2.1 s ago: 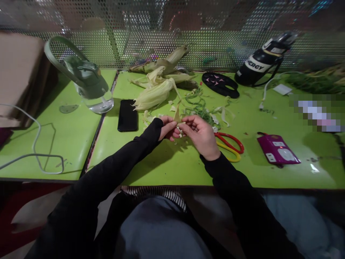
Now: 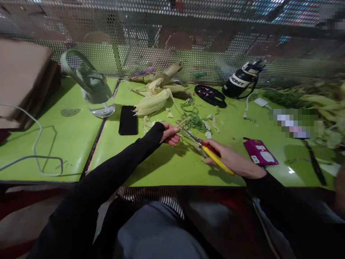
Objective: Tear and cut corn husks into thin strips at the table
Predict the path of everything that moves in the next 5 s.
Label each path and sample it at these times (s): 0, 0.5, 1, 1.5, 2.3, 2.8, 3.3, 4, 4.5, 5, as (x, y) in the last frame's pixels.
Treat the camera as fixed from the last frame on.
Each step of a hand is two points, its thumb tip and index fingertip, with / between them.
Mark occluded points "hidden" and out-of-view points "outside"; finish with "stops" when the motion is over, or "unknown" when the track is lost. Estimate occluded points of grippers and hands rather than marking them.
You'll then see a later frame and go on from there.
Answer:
red and yellow scissors: (206, 147) (207, 152) (212, 140) (215, 140) stops
small corn husk strip: (179, 127) (179, 129) (178, 128) (177, 132) (178, 132) (179, 124) (164, 126) (169, 124) (170, 124) hidden
braided corn husk figure: (148, 124) (148, 124) (148, 124) (148, 124) (148, 124) (148, 124) (158, 127) (166, 127) stops
left hand: (178, 128)/(177, 133) (181, 132)/(177, 134) (179, 124)/(175, 129) (181, 126)/(176, 130) (178, 128)/(174, 133) (150, 118)/(145, 119) (163, 136)/(162, 132) (172, 130)/(169, 132) (177, 130)/(168, 134) (177, 129)/(170, 132)
right hand: (199, 158)/(200, 147) (199, 162)/(199, 156) (211, 141)/(219, 146) (180, 131)/(180, 133) (177, 132)/(175, 130) (181, 125)/(180, 125) (163, 125)/(163, 126) (171, 126)/(168, 125) (171, 126)/(168, 126) (173, 128)/(165, 125)

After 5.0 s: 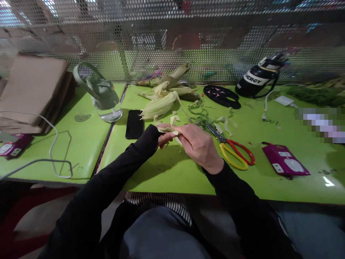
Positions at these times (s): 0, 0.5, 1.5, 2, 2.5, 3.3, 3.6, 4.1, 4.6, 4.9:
braided corn husk figure: (171, 131) (171, 134) (174, 136) (173, 137) (173, 138) (169, 147) (173, 149) (172, 142) stops
left hand: (182, 135)/(175, 137) (179, 135)/(172, 145) (184, 138)/(175, 130) (178, 142)/(174, 132) (180, 144)/(172, 135) (176, 150)/(174, 143) (174, 126)/(174, 140) (176, 145)/(172, 131) (174, 148)/(172, 137) (176, 141)/(176, 135)
right hand: (178, 134)/(170, 130) (180, 135)/(176, 129) (177, 130)/(178, 133) (177, 132)/(178, 134) (177, 132)/(178, 135) (176, 146)/(171, 142) (183, 145)/(176, 141) (179, 141)/(174, 139) stops

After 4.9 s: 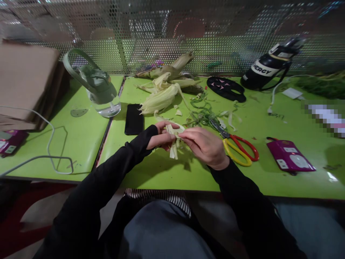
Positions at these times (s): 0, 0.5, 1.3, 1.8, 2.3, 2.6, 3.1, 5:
braided corn husk figure: (174, 140) (173, 157) (175, 133) (173, 135) (175, 147) (173, 136) (175, 140) (181, 131)
left hand: (178, 138)/(178, 131) (177, 153)/(175, 149) (176, 131)/(166, 130) (177, 135)/(169, 133) (180, 143)/(172, 140) (177, 133)/(169, 131) (176, 131)/(168, 134) (175, 127)/(170, 128)
right hand: (182, 139)/(176, 136) (181, 150)/(174, 149) (174, 137)/(177, 131) (174, 134)/(175, 132) (176, 134)/(177, 137) (173, 134)/(175, 131) (171, 140)/(174, 134) (193, 125)/(182, 122)

